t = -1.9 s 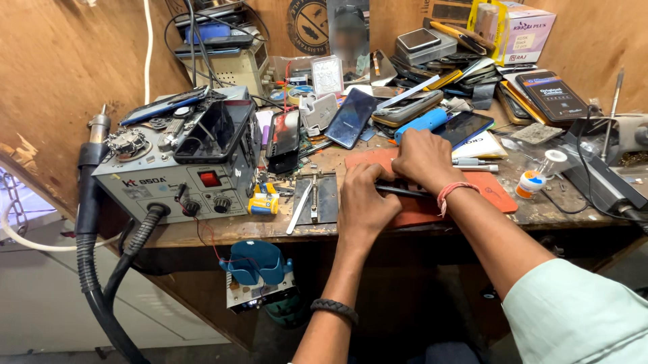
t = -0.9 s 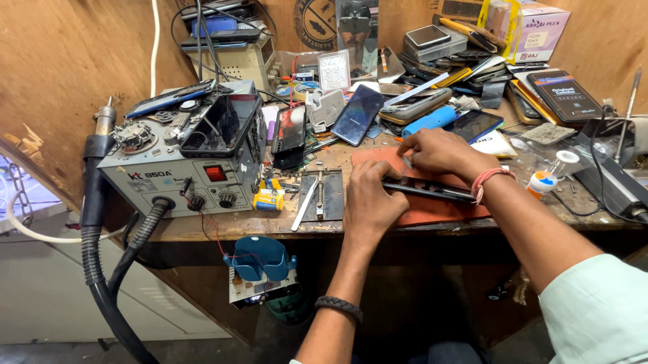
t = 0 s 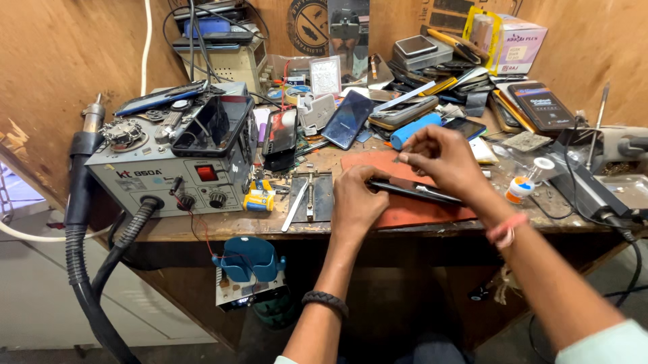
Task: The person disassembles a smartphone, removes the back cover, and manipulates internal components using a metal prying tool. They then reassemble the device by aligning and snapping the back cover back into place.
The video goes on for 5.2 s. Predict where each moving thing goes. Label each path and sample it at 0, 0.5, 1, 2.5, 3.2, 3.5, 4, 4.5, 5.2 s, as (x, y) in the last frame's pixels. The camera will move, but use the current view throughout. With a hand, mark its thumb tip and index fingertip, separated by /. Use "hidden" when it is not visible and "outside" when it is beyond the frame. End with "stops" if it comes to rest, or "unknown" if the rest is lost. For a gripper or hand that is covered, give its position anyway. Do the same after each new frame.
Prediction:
black smartphone: (415, 191) (406, 182) (405, 178) (411, 187) (408, 188) (412, 191) (425, 192) (410, 186) (419, 165)
small metal prying blade: (397, 159) (395, 162) (391, 172) (386, 183) (387, 185) (386, 187) (386, 189) hidden hidden
left hand: (383, 187)/(389, 175) (398, 187)/(392, 175) (399, 186)/(391, 172) (397, 191)/(392, 176) (395, 192)/(391, 177) (396, 192)/(392, 178) (397, 192)/(390, 178) (381, 188)/(388, 169) (377, 170)/(376, 153)
right hand: (401, 157)/(406, 151) (403, 166)/(405, 159) (397, 172)/(397, 168) (399, 179)/(395, 177) (400, 181)/(395, 178) (401, 186)/(394, 182) (399, 186)/(392, 184) (403, 169)/(406, 160) (408, 184)/(433, 148)

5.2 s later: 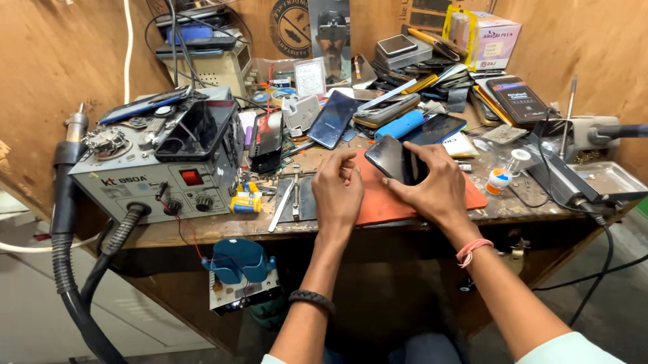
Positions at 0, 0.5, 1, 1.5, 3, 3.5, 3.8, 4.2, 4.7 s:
small white and silver blade piece: hidden hidden hidden hidden hidden (367, 169) (354, 167) (333, 163) (252, 213)
left hand: (355, 167)/(353, 151) (365, 153)/(370, 158) (367, 155)/(372, 168) (369, 155)/(374, 175) (362, 163)/(368, 172) (356, 170)/(367, 175) (345, 167)/(353, 172) (316, 167)/(318, 173) (239, 214)/(239, 217)

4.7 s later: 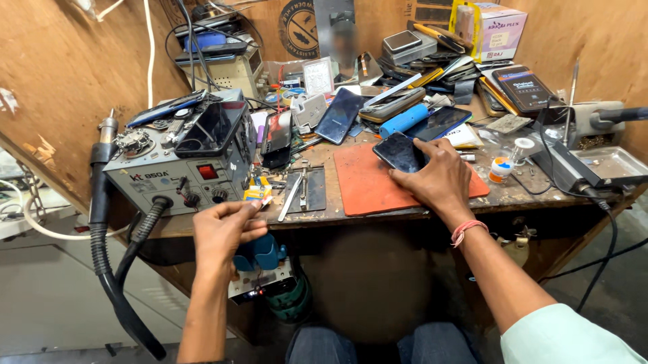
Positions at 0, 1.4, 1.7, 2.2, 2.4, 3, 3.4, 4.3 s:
left hand: (254, 202)/(255, 206) (301, 175)/(301, 169) (354, 144)/(371, 143) (359, 150)/(381, 165) (358, 151)/(378, 164) (362, 150)/(375, 165) (364, 149)/(368, 168) (361, 149)/(369, 166)
right hand: (393, 173)/(418, 141) (395, 169)/(412, 136) (392, 172)/(408, 138) (387, 179)/(399, 136) (387, 180)/(396, 138) stops

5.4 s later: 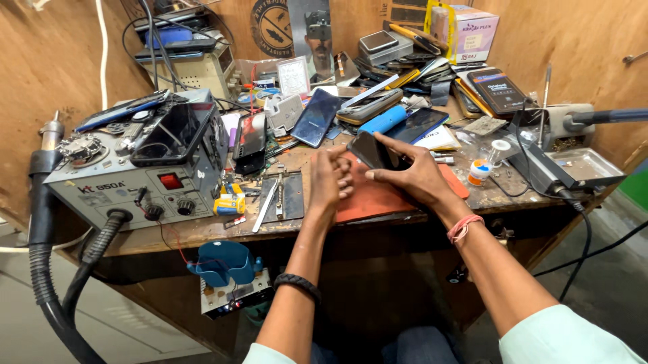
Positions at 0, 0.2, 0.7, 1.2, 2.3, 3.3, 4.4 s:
black smartphone: (376, 153) (392, 149) (383, 176) (370, 173) (376, 179) stops
small metal prying blade: (358, 162) (358, 162) (358, 162) (357, 155) (375, 145) (371, 169) hidden
left hand: (325, 149)/(346, 153) (330, 155)/(338, 146) (359, 173)/(365, 166) (357, 171)/(352, 169) (352, 177)/(354, 166) (369, 176)/(368, 164) (373, 181)/(378, 168)
right hand: (371, 176)/(376, 135) (389, 171)/(390, 130) (373, 167)/(373, 169) (365, 158)/(356, 150) (387, 149)/(386, 141) (383, 174)/(379, 162) (381, 145)/(384, 138)

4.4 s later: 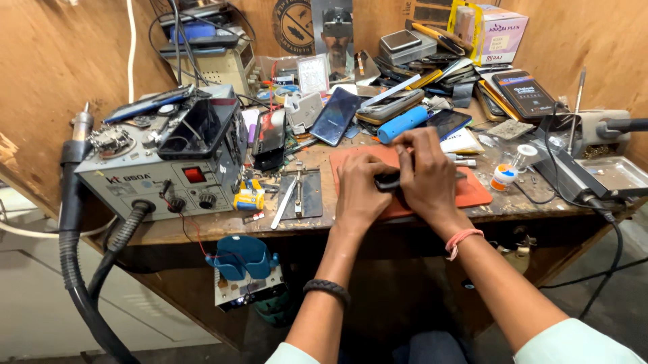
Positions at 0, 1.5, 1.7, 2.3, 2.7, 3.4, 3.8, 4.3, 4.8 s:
left hand: (388, 182)/(394, 170) (369, 178)/(382, 164) (369, 179)/(383, 164) (370, 178)/(383, 164) (370, 179)/(383, 163) (372, 177)/(383, 163) (372, 178)/(383, 164) (369, 173)/(385, 154) (375, 173)/(385, 155)
right hand: (398, 146)/(402, 139) (388, 177)/(390, 171) (389, 177)/(392, 170) (389, 177)/(392, 170) (389, 177)/(391, 171) (390, 176)/(391, 169) (388, 176)/(390, 169) (400, 175)/(401, 172) (394, 182)/(394, 175)

